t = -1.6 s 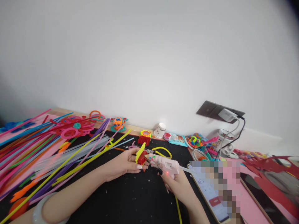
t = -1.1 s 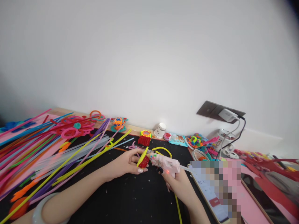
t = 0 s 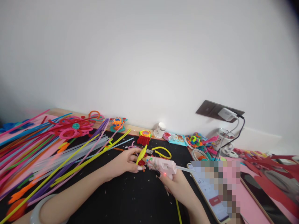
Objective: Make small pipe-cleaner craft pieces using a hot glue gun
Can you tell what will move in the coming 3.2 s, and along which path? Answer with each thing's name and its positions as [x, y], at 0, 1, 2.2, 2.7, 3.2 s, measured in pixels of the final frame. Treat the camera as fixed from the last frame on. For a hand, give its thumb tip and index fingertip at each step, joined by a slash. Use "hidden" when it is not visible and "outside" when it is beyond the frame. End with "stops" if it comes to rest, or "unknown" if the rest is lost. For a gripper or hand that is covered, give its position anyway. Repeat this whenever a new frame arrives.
pink hot glue gun: [163, 166] [170, 162] [166, 172] [168, 167] [167, 166]
left hand: [142, 169]/[145, 154] [144, 166]/[146, 153] [140, 174]/[146, 161] [143, 170]/[147, 153] [141, 169]/[144, 152]
right hand: [160, 173]/[155, 170] [166, 165]/[163, 171] [163, 167]/[162, 166] [162, 173]/[159, 172] [163, 172]/[156, 163]

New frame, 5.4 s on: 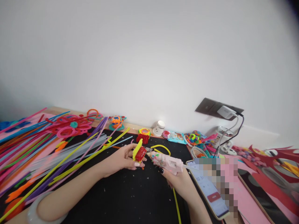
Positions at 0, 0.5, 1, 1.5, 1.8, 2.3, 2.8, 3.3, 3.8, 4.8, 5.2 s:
yellow and red pipe-cleaner piece: [139, 151] [139, 150] [138, 149] [137, 149] [137, 149] [139, 152] [139, 153] [141, 156] stops
left hand: [141, 165]/[143, 148] [142, 161]/[143, 155] [143, 163]/[144, 157] [143, 163]/[144, 159] [143, 164]/[144, 161] [144, 167]/[145, 159] [142, 169]/[145, 150] [142, 170]/[146, 153] [142, 172]/[147, 154] stops
right hand: [161, 168]/[157, 163] [160, 167]/[157, 161] [158, 172]/[160, 173] [159, 168]/[160, 168] [159, 167]/[158, 166] [159, 171]/[162, 171] [159, 173]/[161, 173] [159, 173]/[157, 168] [161, 170]/[156, 162] [161, 170]/[154, 159] [163, 168]/[158, 159]

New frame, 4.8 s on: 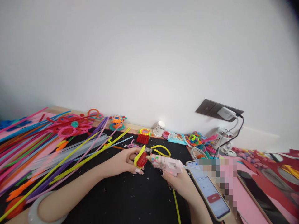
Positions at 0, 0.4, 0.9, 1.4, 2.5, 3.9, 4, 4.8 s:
pink hot glue gun: [168, 164] [168, 163] [165, 167] hidden [167, 164] [163, 167] [164, 166] [161, 170]
yellow and red pipe-cleaner piece: [141, 158] [141, 157] [141, 154] [142, 155] [138, 149] stops
left hand: [141, 173]/[147, 156] [141, 172]/[146, 156] [142, 169]/[146, 155] [143, 169]/[146, 154] [143, 161]/[144, 156] [144, 162]/[144, 158] stops
right hand: [162, 171]/[155, 159] [163, 169]/[158, 160] [160, 174]/[165, 175] unknown

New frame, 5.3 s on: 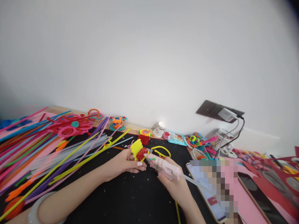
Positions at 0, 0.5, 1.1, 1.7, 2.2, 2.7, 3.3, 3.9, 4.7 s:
right hand: [158, 173]/[166, 177] [159, 170]/[160, 169] [158, 172]/[159, 172] [159, 170]/[160, 170] [160, 169]/[159, 166] [161, 168]/[159, 163] [160, 169]/[159, 166] [161, 168]/[159, 165] [159, 169]/[159, 169]

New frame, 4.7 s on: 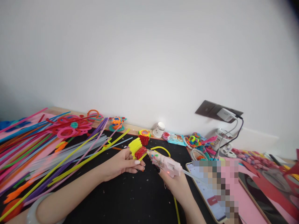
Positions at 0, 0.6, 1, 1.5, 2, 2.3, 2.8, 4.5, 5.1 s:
pink hot glue gun: [167, 164] [163, 166] [164, 165] [165, 165] [166, 164] [164, 165] [162, 167] [162, 168] [168, 164]
right hand: [159, 170]/[158, 169] [156, 173]/[156, 172] [158, 171]/[156, 168] [159, 170]/[156, 165] [160, 168]/[157, 163] [158, 170]/[154, 166] [158, 173]/[153, 169] [156, 174]/[150, 168] [160, 168]/[155, 160]

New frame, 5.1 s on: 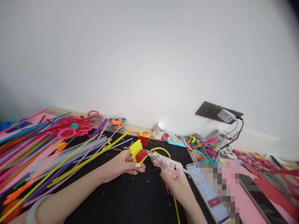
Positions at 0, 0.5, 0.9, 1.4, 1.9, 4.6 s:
pink hot glue gun: [168, 165] [169, 165] [166, 168] [164, 170] [167, 167] [171, 166]
right hand: [160, 169]/[155, 161] [161, 170]/[156, 166] [160, 172]/[156, 165] [159, 177]/[156, 177] [160, 174]/[158, 174] [163, 170]/[159, 161]

